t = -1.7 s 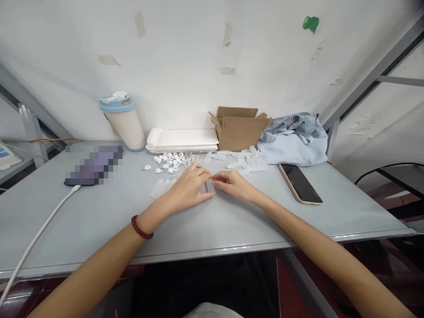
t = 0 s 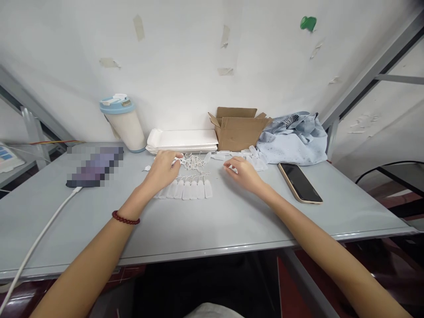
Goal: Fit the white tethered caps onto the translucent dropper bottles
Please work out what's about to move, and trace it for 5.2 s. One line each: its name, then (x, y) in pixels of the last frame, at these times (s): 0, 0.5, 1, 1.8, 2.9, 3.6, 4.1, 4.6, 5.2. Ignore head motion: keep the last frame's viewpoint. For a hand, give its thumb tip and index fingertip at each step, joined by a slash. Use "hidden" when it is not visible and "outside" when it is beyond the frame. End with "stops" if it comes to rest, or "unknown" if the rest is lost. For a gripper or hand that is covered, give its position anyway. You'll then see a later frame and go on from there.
translucent dropper bottle: hidden hidden (225, 165) (222, 167) (212, 167) (212, 167) (213, 164) (214, 165) (216, 173)
white cap tether: hidden hidden (196, 155) (196, 153) (207, 158) (207, 157) (211, 154) (210, 156) (216, 165)
left hand: (180, 161)/(185, 159) (195, 172)/(201, 177) (191, 161)/(199, 152) (189, 155)/(194, 148) (195, 157)/(206, 155) (199, 160)/(208, 157) (215, 190)/(220, 192) (219, 186)/(221, 181) (218, 184)/(222, 167)
right hand: (226, 168)/(223, 168) (232, 168)/(222, 166) (231, 169)/(223, 165) (224, 170)/(218, 165) (218, 174)/(213, 161) (218, 173)/(211, 163) (220, 169)/(216, 161) (220, 170)/(216, 162) (217, 172)/(216, 167)

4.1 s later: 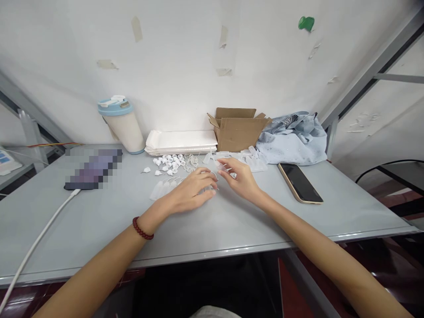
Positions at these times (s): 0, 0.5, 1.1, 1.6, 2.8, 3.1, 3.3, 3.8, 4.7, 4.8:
translucent dropper bottle: (213, 165) (214, 167) (216, 174) (214, 179) (215, 188) stops
white cap tether: (211, 155) (210, 157) (216, 167) (215, 171) (217, 177) (216, 179) (216, 179) stops
left hand: (215, 192)/(220, 194) (219, 187)/(221, 183) (218, 185)/(222, 169) (217, 185)/(220, 170) (216, 194)/(217, 181) (216, 196)/(217, 183) (217, 196)/(217, 182) (199, 168)/(208, 168) (193, 156)/(198, 150) (195, 159)/(197, 154)
right hand: (220, 171)/(216, 162) (220, 171)/(216, 164) (217, 174)/(216, 168) (215, 175)/(213, 171) (222, 179)/(220, 177) (219, 181)/(219, 180) (220, 181)/(219, 180) (221, 182)/(212, 179) (221, 184)/(213, 182) (222, 184)/(213, 183)

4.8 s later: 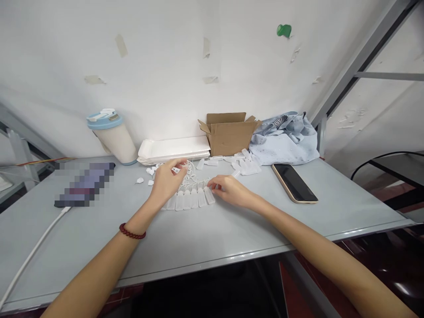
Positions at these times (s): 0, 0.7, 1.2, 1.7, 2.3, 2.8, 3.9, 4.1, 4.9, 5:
translucent dropper bottle: hidden hidden (233, 175) (233, 175) (218, 180) (211, 183) (212, 179) (212, 179) (213, 174) (213, 174)
white cap tether: (189, 163) (192, 167) (193, 169) (197, 173) (203, 180) (205, 179) (207, 177) (207, 176) (212, 168) (212, 168)
left hand: (186, 167)/(189, 162) (190, 170)/(192, 164) (191, 172)/(193, 166) (197, 174)/(197, 175) (202, 180)/(203, 183) (201, 180)/(205, 183) (203, 178)/(207, 179) (204, 178)/(208, 176) (209, 183)/(215, 170) (209, 183)/(215, 170)
right hand: (216, 190)/(207, 189) (215, 203)/(207, 189) (211, 208)/(209, 190) (243, 172)/(231, 170) (224, 184)/(217, 179) (216, 188)/(211, 183) (214, 183)/(212, 179) (214, 182)/(212, 179) (215, 181)/(210, 167) (215, 181)/(210, 166)

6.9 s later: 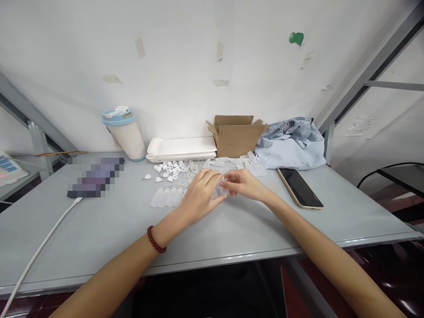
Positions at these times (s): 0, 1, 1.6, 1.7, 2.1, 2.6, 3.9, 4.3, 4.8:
translucent dropper bottle: (223, 187) (221, 193) stops
translucent dropper bottle: (206, 165) (206, 165) (206, 165) (206, 165) (206, 165) (208, 166) (206, 174) (207, 176) (210, 177)
white cap tether: hidden hidden hidden hidden hidden (198, 171) (198, 163) (203, 164) (206, 165)
left hand: (225, 192)/(227, 178) (223, 200)/(222, 188) (202, 176)/(204, 172) (191, 172)/(196, 170) (191, 181)/(204, 179) (189, 177)/(201, 172) (202, 163)/(203, 166) (206, 168)/(207, 168) (210, 170)/(209, 169)
right hand: (220, 183)/(221, 187) (227, 187)/(229, 197) (229, 180)/(229, 187) (233, 176)/(230, 181) (222, 166)/(214, 159) (215, 167)/(208, 166) (211, 185)/(207, 185) (210, 186)/(206, 185) (210, 184)/(210, 173)

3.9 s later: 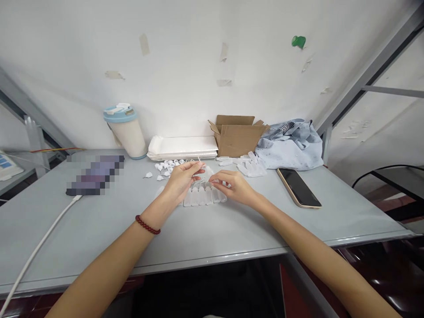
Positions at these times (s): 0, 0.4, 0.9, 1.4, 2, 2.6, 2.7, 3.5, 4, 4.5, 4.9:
translucent dropper bottle: (209, 173) (210, 175) (215, 176) (221, 171) (224, 180) (230, 192) stops
white cap tether: (200, 162) (205, 163) (208, 164) (215, 162) (221, 171) (228, 184) (227, 184) (225, 180) (225, 180) hidden hidden
white cap tether: hidden hidden hidden hidden hidden hidden hidden hidden (196, 168) (211, 174) (208, 163)
left hand: (205, 162)/(205, 165) (209, 167)/(209, 167) (213, 169)/(212, 168) (213, 174)/(211, 162) (225, 188)/(226, 172) (231, 199)/(231, 188) (231, 199)/(231, 188) (192, 176)/(196, 176) (193, 172)/(199, 172) (213, 176)/(212, 173) (211, 169)/(209, 166)
right hand: (213, 184)/(209, 184) (213, 184)/(208, 184) (213, 183)/(213, 172) (217, 175)/(217, 171) (220, 177)/(222, 178) (229, 192)/(233, 195) (229, 191)/(233, 196) (230, 169)/(229, 170) (234, 168)/(223, 162) (237, 170)/(226, 167) (225, 171)/(218, 165)

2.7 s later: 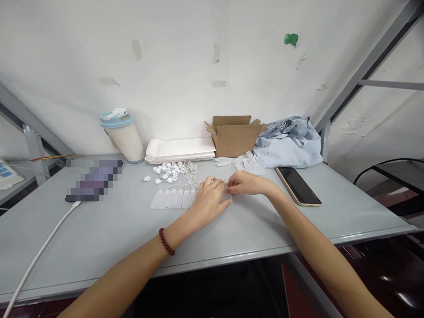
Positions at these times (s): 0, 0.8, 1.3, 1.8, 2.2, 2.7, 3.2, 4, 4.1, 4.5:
translucent dropper bottle: hidden hidden (223, 164) (225, 169) (219, 171) (214, 172) stops
white cap tether: hidden hidden (194, 170) (208, 175) (205, 165) (207, 164) (204, 166) (205, 164) stops
left hand: (230, 200)/(229, 189) (190, 178)/(194, 178) (191, 174)/(196, 174) (210, 177)/(210, 174) (207, 171)/(206, 168) (204, 170)/(205, 167) (209, 170)/(211, 173) (215, 174)/(217, 173) (215, 174)/(217, 173) (210, 174)/(212, 170)
right hand: (227, 192)/(231, 197) (228, 170)/(227, 171) (232, 168)/(220, 163) (235, 170)/(224, 167) (223, 172)/(216, 166) (218, 177)/(210, 171) (217, 177)/(211, 169) (214, 180)/(209, 169) (213, 180)/(209, 169) (214, 177)/(212, 172)

